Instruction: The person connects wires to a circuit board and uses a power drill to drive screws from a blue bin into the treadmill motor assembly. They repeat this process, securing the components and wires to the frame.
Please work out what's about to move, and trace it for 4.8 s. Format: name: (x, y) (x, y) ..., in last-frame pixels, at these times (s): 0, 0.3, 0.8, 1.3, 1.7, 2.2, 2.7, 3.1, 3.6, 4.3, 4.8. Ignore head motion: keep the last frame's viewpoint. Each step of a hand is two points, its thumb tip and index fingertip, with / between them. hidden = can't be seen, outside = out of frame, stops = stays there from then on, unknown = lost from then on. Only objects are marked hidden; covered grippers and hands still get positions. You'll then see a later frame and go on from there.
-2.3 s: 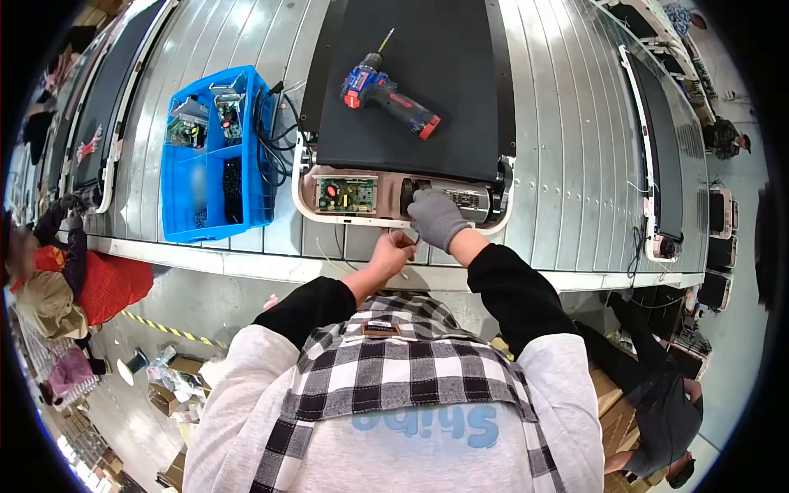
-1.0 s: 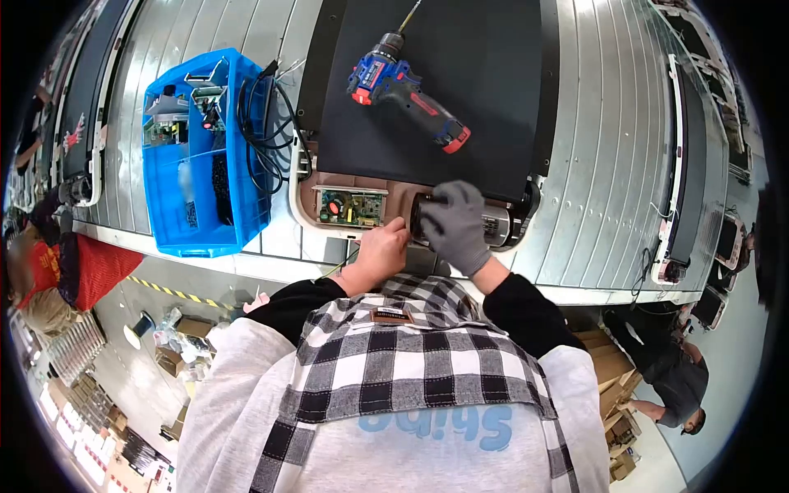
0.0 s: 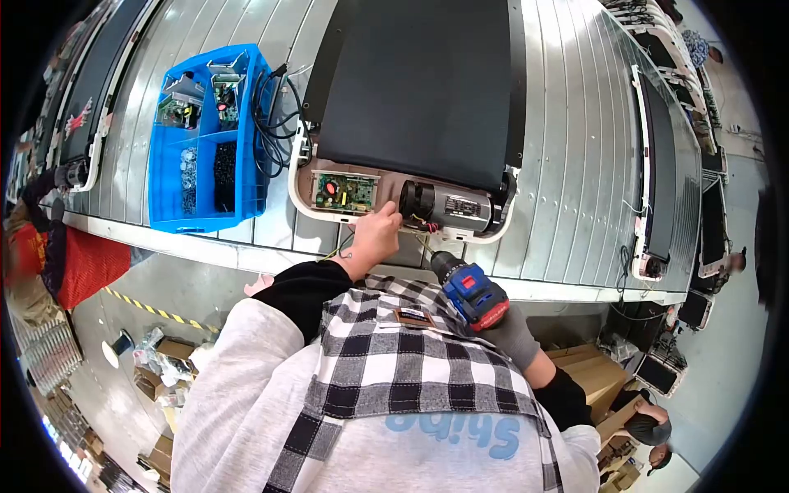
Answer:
blue and red cordless drill: (472, 293) (448, 280) (446, 279) (432, 280) (422, 282) (422, 278) (425, 275) (425, 271) (505, 284) (240, 204) (234, 174)
bundle of colored motor wires: (413, 224) (414, 222) (415, 228) (411, 237) (409, 241) (410, 242) (409, 243) (406, 231) (345, 220) hidden hidden
left hand: (392, 228)/(391, 229) (392, 228)/(392, 228) (391, 228)/(392, 227) (391, 227)/(393, 226) (390, 230)/(394, 225) (389, 230)/(393, 226) (390, 232)/(394, 226) (387, 231)/(391, 227) (290, 251)/(286, 236) (221, 247)/(218, 238) (193, 183)/(199, 177)
right hand: (462, 330)/(469, 310) (445, 320)/(452, 308) (440, 317)/(448, 300) (437, 314)/(447, 273) (438, 315)/(452, 281) (441, 307)/(453, 279) (448, 300)/(456, 277) (458, 280)/(460, 252) (503, 324)/(496, 298) (240, 242)/(243, 232) (228, 214)/(232, 198)

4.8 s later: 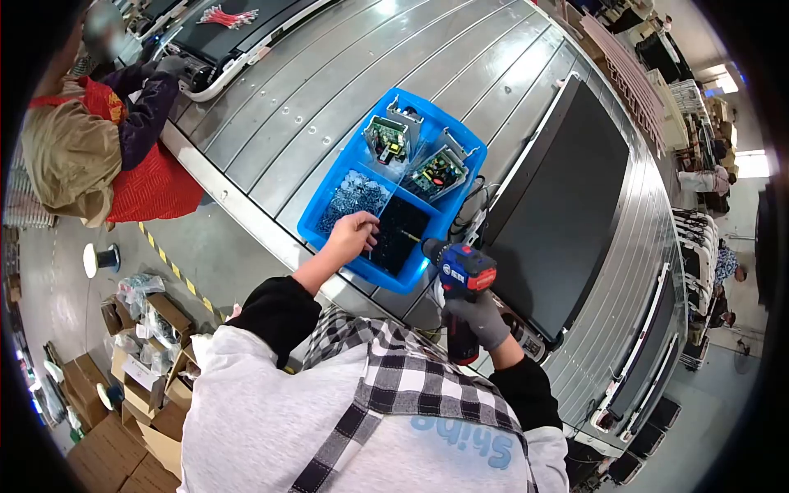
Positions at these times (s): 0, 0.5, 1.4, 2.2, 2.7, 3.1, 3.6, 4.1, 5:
blue and red cordless drill: (465, 275) (477, 266) (515, 352) (534, 411) (517, 405) (517, 385) (503, 367) (499, 360) (540, 385)
green circuit board: (479, 303) (479, 303) (479, 303) (479, 303) (479, 303) (476, 304) (475, 302) (472, 302) (464, 292)
left hand: (372, 225)/(378, 223) (377, 207)/(393, 213) (435, 273)/(440, 278) (494, 330)/(494, 337) (482, 309)/(484, 320) (468, 304)/(474, 291) (468, 302)/(476, 290) (469, 302)/(477, 290) (450, 302)/(454, 299)
right hand: (450, 305)/(447, 288) (463, 297)/(459, 278) (496, 387)/(497, 355) (510, 432)/(519, 413) (501, 423)/(508, 409) (500, 406)/(508, 392) (494, 391)/(496, 382) (500, 381)/(507, 374) (527, 404)/(530, 391)

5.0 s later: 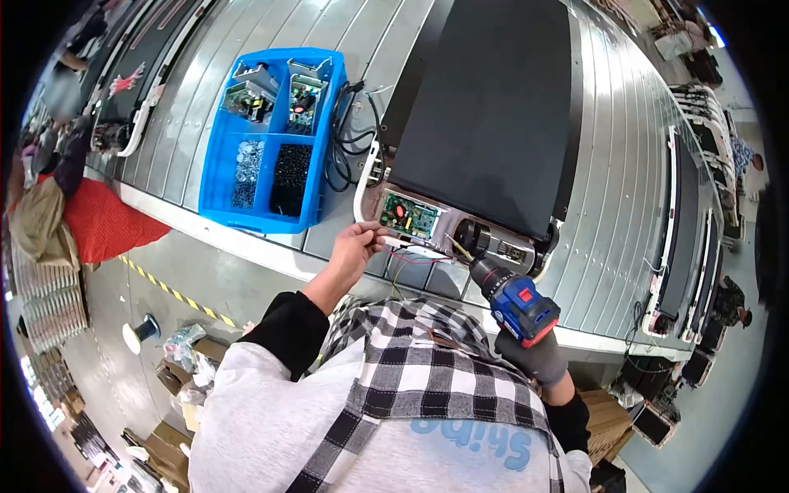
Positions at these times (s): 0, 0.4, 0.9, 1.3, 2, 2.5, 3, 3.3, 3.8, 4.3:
blue and red cordless drill: (518, 304) (528, 324) (509, 334) (474, 334) (431, 207) (417, 207) (480, 284) (501, 305) (496, 288) (488, 239)
left hand: (372, 229)/(378, 224) (386, 264)/(398, 263) (379, 263)/(391, 270) (367, 243)/(377, 248) (350, 223)/(355, 227) (340, 211)/(347, 219) (371, 221)/(382, 232) (388, 229)/(396, 240) (398, 241)/(408, 243) (389, 224)/(397, 226)
right hand: (507, 336)/(501, 317) (515, 352)/(511, 341) (490, 369)/(482, 344) (465, 367)/(465, 344) (428, 241)/(436, 243) (424, 235)/(436, 226) (467, 321)/(453, 291) (487, 335)/(477, 314) (483, 325)/(486, 307) (486, 266)/(487, 262)

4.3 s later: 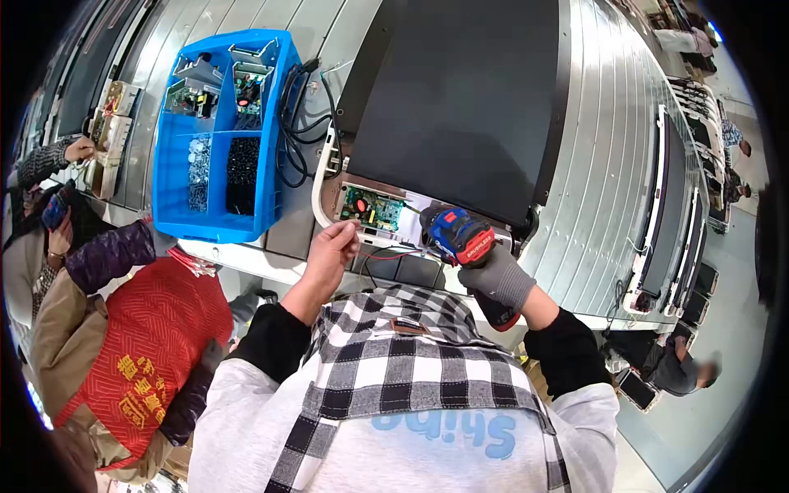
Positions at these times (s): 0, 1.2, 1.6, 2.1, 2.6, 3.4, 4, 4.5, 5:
blue and red cordless drill: (460, 239) (509, 350) (489, 364) (372, 243) (357, 236) (384, 241) (520, 336) (550, 383) (594, 390)
blue compartment bin: (222, 134) (222, 134) (222, 134) (222, 134) (222, 134) (225, 139) (285, 306) (395, 337) (525, 330)
left hand: (351, 224)/(359, 224) (381, 287)/(396, 292) (366, 293)/(378, 303) (230, 206)/(237, 197) (211, 193)/(196, 171) (204, 220)/(203, 223) (302, 374)/(294, 367) (379, 394)/(372, 389) (497, 379)/(492, 373)
right hand: (457, 272)/(459, 263) (488, 381)/(485, 362) (478, 381)/(460, 373) (376, 285)/(384, 276) (359, 276)/(374, 267) (392, 289)/(391, 275) (510, 361)/(496, 345) (538, 398)/(529, 381) (587, 401)/(584, 388)

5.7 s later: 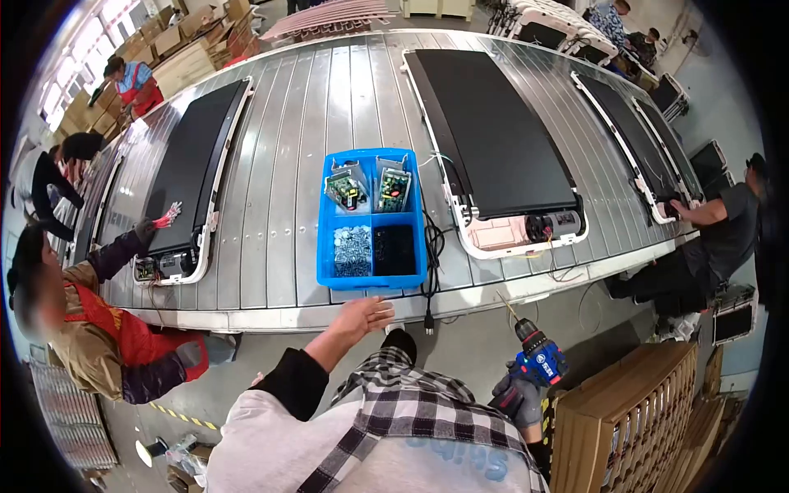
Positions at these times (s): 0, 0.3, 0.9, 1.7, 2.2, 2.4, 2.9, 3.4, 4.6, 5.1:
blue and red cordless drill: (536, 365) (550, 300) (562, 246) (593, 284) (531, 238) (488, 234) (392, 220) (392, 201) (479, 184) (502, 179)
blue compartment bin: (371, 218) (371, 218) (371, 218) (371, 218) (368, 220) (364, 218) (352, 194) (357, 201) stops
green circuit board: (393, 189) (393, 183) (406, 174) (498, 229) (492, 233) stops
left hand: (375, 296)/(382, 296) (396, 200)/(387, 194) (382, 177)/(387, 187) (480, 222)/(486, 232) (380, 294)/(374, 270) (377, 289)/(368, 269) (381, 249)/(370, 241) (357, 249)/(357, 243) (376, 214)/(384, 213) (399, 203)/(405, 206)
right hand: (521, 380)/(513, 366) (534, 315)/(525, 307) (552, 263)/(546, 260) (592, 303)/(588, 289) (527, 273)/(518, 253) (488, 268)/(476, 243) (396, 239)/(397, 238) (398, 218)/(394, 219) (498, 208)/(470, 199) (521, 205)/(496, 195)

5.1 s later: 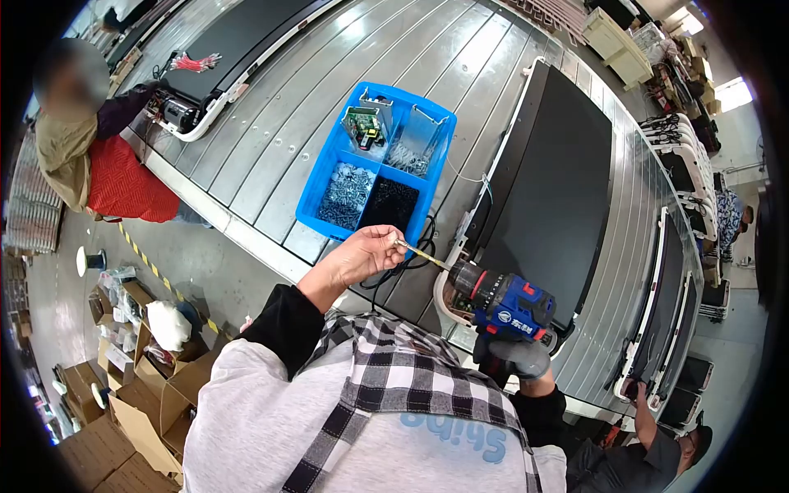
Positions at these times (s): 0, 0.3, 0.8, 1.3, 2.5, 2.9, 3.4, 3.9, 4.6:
blue and red cordless drill: (509, 308) (518, 309) (504, 254) (510, 227) (514, 233) stops
left hand: (395, 232)/(398, 240) (412, 236)/(412, 245) (355, 196)/(358, 194) (352, 201)/(353, 198) (408, 209)/(408, 210) (488, 332)/(488, 334) (497, 349)/(497, 347) (499, 351)/(499, 351) (492, 349)/(489, 350)
right hand: (497, 352)/(488, 317) (506, 341)/(498, 308) (495, 272)/(506, 244) (518, 255)/(532, 235) (510, 327)/(514, 332) (509, 337)/(502, 341) (502, 361)/(496, 365) (501, 360)/(496, 365) (522, 345)/(521, 336)

